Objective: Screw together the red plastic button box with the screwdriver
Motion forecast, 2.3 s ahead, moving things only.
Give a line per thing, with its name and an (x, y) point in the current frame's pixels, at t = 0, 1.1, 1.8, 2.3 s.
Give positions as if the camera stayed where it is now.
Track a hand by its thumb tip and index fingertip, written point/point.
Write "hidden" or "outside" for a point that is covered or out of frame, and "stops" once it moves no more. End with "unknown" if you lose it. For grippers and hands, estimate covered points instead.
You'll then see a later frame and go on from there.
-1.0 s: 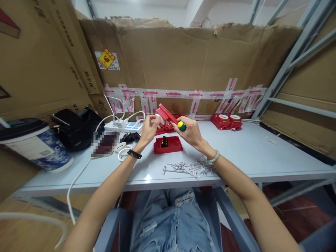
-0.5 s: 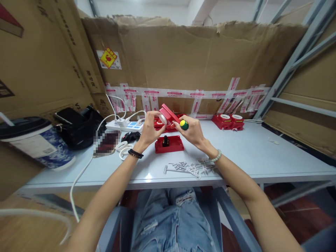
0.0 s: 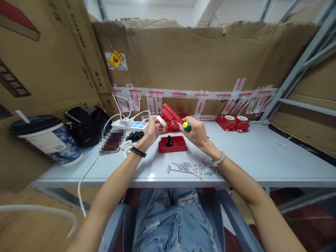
red button box cover: (172, 115) (173, 134) (173, 139) (182, 139)
green and yellow screwdriver: (187, 127) (198, 132) (185, 134) (195, 136)
red button box base: (172, 144) (172, 144) (173, 147) (182, 148)
left hand: (157, 114)/(161, 120) (163, 144)/(164, 122) (168, 149)/(168, 134) (175, 147)/(176, 131)
right hand: (179, 124)/(182, 124) (181, 129)/(186, 133) (180, 147)/(176, 132) (191, 147)/(189, 137)

